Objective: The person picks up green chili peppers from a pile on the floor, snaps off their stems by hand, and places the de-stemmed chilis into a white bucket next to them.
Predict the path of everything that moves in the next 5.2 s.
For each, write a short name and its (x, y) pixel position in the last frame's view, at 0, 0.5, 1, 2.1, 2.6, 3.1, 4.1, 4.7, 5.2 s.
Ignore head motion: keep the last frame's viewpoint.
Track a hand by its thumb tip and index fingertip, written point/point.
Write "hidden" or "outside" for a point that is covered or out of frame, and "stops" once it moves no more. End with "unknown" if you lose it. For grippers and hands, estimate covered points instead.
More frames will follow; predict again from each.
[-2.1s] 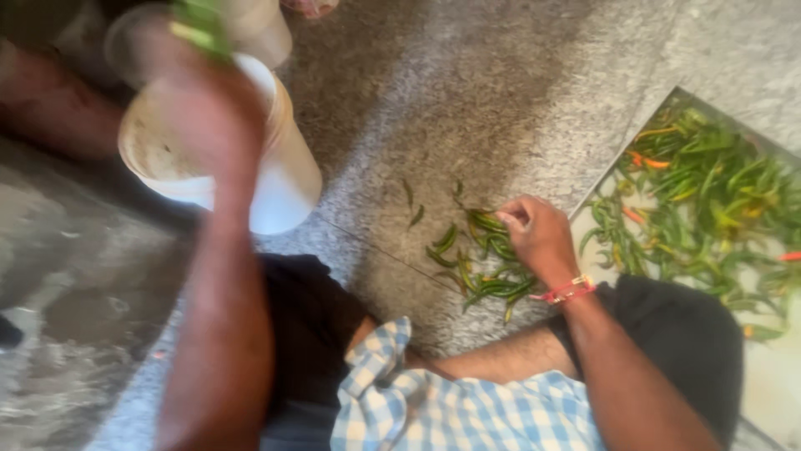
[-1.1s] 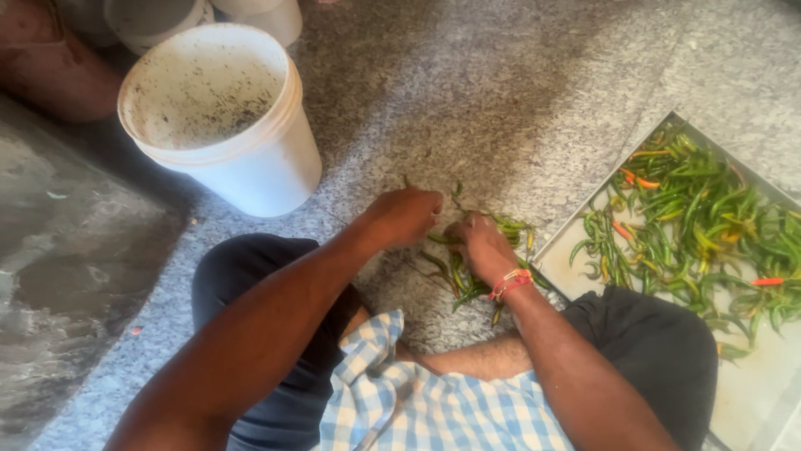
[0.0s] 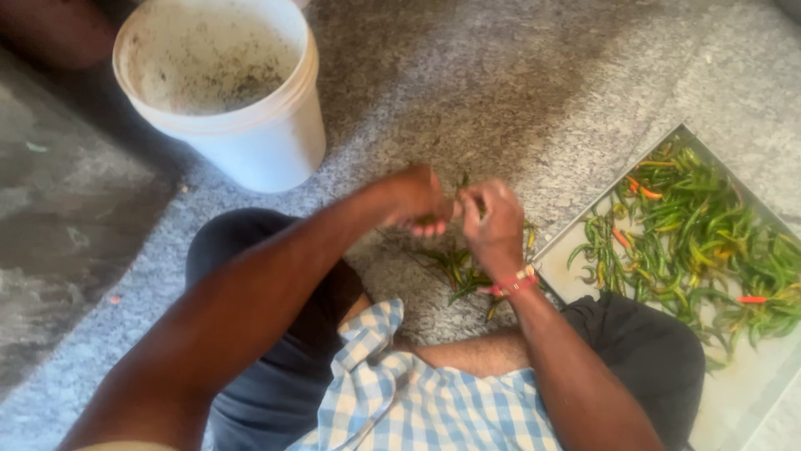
bunch of green chilies: (427, 220) (424, 207) (422, 197) (455, 186) (459, 196) (462, 206) (469, 202) (483, 232) (463, 182)
left hand: (453, 213)/(445, 215) (406, 135)/(400, 127) (446, 173)/(433, 166) (454, 198)/(447, 204) (451, 199)/(433, 211) (457, 218)/(446, 217) (492, 202)/(486, 220) (495, 255)/(479, 232) (475, 197)/(455, 201)
right hand: (467, 206)/(468, 205) (434, 186)/(430, 183) (449, 181)/(449, 176) (464, 190)/(464, 189) (451, 268)/(454, 253) (469, 218)/(472, 216) (490, 258)/(482, 245) (505, 238)/(504, 233) (485, 276)/(488, 265)

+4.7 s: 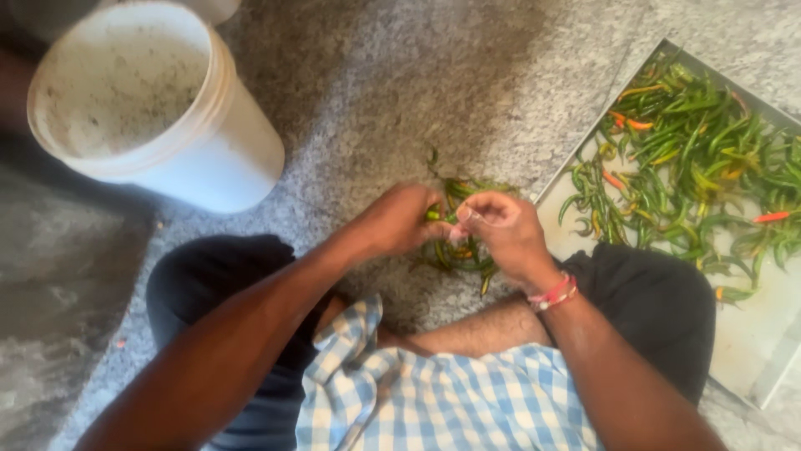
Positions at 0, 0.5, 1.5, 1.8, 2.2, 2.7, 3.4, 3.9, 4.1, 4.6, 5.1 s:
bunch of green chilies: (439, 217) (406, 169) (441, 213) (310, 74) hidden hidden hidden hidden hidden hidden hidden
bunch of green chilies: hidden hidden hidden hidden hidden hidden (438, 224) (386, 141) (390, 141) (424, 170) (429, 170)
left hand: (455, 239)/(436, 217) (421, 183)/(404, 191) (457, 235)/(441, 235) (376, 95)/(366, 100) (180, 63)/(96, 14) (379, 172)/(381, 172) (438, 246)/(427, 239) (387, 167)/(380, 156) (396, 170)/(379, 151) (433, 186)/(434, 200) (420, 192)/(420, 188)
right hand: (463, 219)/(462, 214) (453, 261)/(455, 249) (465, 207)/(463, 207) (484, 194)/(492, 191) (475, 254)/(494, 205) (473, 224)/(481, 216) (452, 212)/(454, 212) (424, 201)/(422, 190) (409, 184)/(411, 176) (442, 175)/(436, 167) (481, 215)/(494, 210)

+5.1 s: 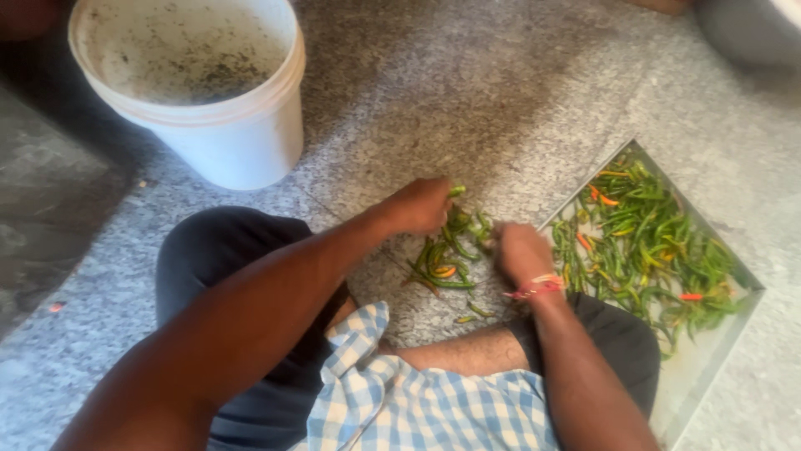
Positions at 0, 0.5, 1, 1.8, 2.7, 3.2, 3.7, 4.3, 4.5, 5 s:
bunch of green chilies: (456, 192) (464, 202) (462, 217) (444, 192) (440, 187) (455, 201) (456, 221) (438, 178) (444, 201) (467, 223)
left hand: (444, 209)/(442, 205) (472, 223)/(462, 230) (465, 232)/(453, 241) (440, 210)/(430, 200) (445, 202)/(427, 199) (466, 229)/(463, 221) (467, 246)/(465, 247) (438, 201)/(433, 182) (441, 222)/(438, 203) (479, 243)/(464, 246)
right hand: (483, 243)/(494, 241) (466, 249)/(470, 243) (483, 213)/(485, 216) (449, 216)/(447, 213) (443, 250)/(457, 244) (478, 220)/(474, 220) (476, 235)/(475, 233) (470, 284)/(467, 274) (476, 274)/(475, 269) (501, 219)/(502, 215)

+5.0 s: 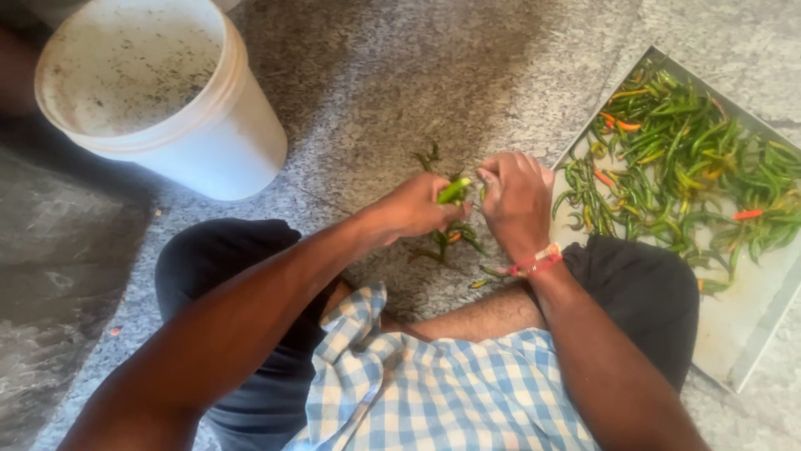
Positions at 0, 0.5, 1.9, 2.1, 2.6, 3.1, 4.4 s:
bunch of green chilies: (454, 192) outside hidden hidden hidden hidden hidden
bunch of green chilies: hidden hidden hidden hidden (448, 187) (432, 178) (457, 195)
left hand: (469, 211)/(458, 216) outside (409, 213)/(407, 197) (407, 212)/(404, 199) (453, 195)/(443, 218) (437, 195)/(432, 182) (444, 210)/(445, 198)
right hand: (488, 180)/(488, 176) (477, 202)/(479, 197) (473, 181)/(482, 176) (467, 174)/(475, 173) (476, 174)/(473, 165) (476, 180)/(481, 189) (474, 203)/(474, 196)

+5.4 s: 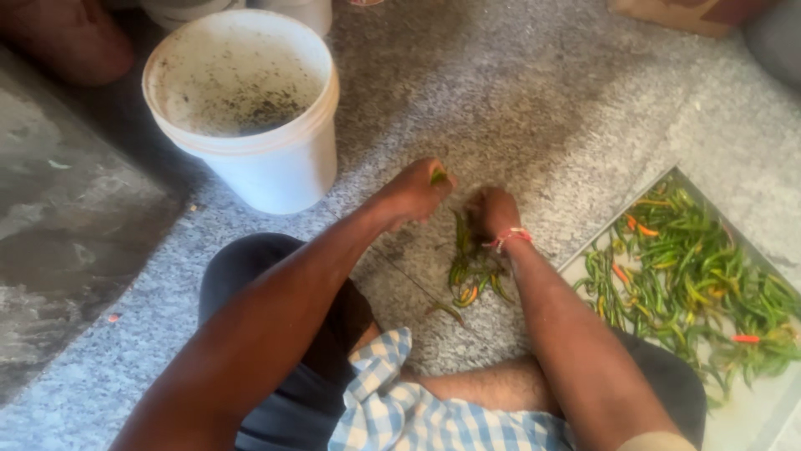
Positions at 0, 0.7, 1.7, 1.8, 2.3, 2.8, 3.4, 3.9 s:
bunch of green chilies: (438, 177) (468, 231) (473, 217) (468, 208) (459, 210) (467, 215) (484, 253) (458, 202)
left hand: (452, 182)/(441, 190) (473, 247)/(469, 243) (486, 227)/(474, 233) (483, 220)/(468, 233) (470, 180)/(479, 207) (472, 173)/(489, 209) (492, 270)/(477, 261) (470, 211)/(451, 216)
right hand: (468, 207)/(475, 201) (483, 234)/(478, 235) (490, 213)/(490, 208) (492, 214)/(490, 207) (475, 265)/(468, 258) (523, 244)/(520, 235) (500, 257)/(497, 256) (500, 285)/(497, 279)

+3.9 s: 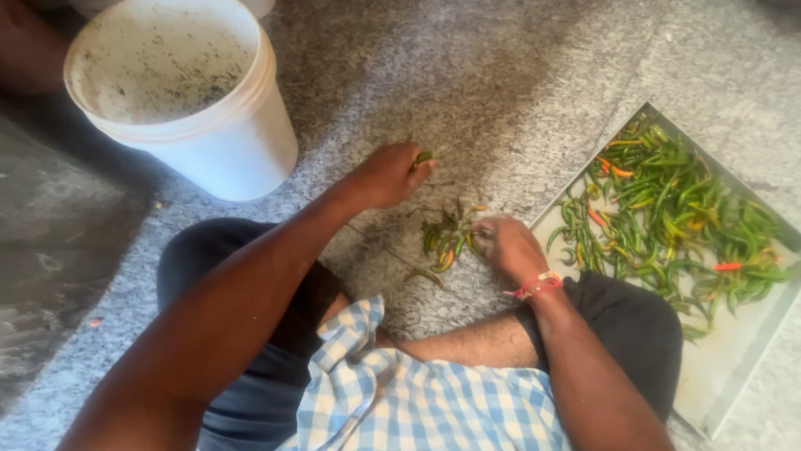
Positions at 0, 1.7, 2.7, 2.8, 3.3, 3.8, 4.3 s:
left hand: (434, 167)/(417, 175) outside (451, 218)/(457, 221) (457, 212)/(458, 216) (429, 183)/(429, 179) (450, 221)/(446, 219) (432, 210)/(434, 214)
right hand: (477, 240)/(475, 234) (489, 209)/(495, 207) (475, 204)/(472, 209) (479, 204)/(475, 213) (444, 243)/(431, 236) (462, 207)/(460, 206) (446, 280)/(453, 267)

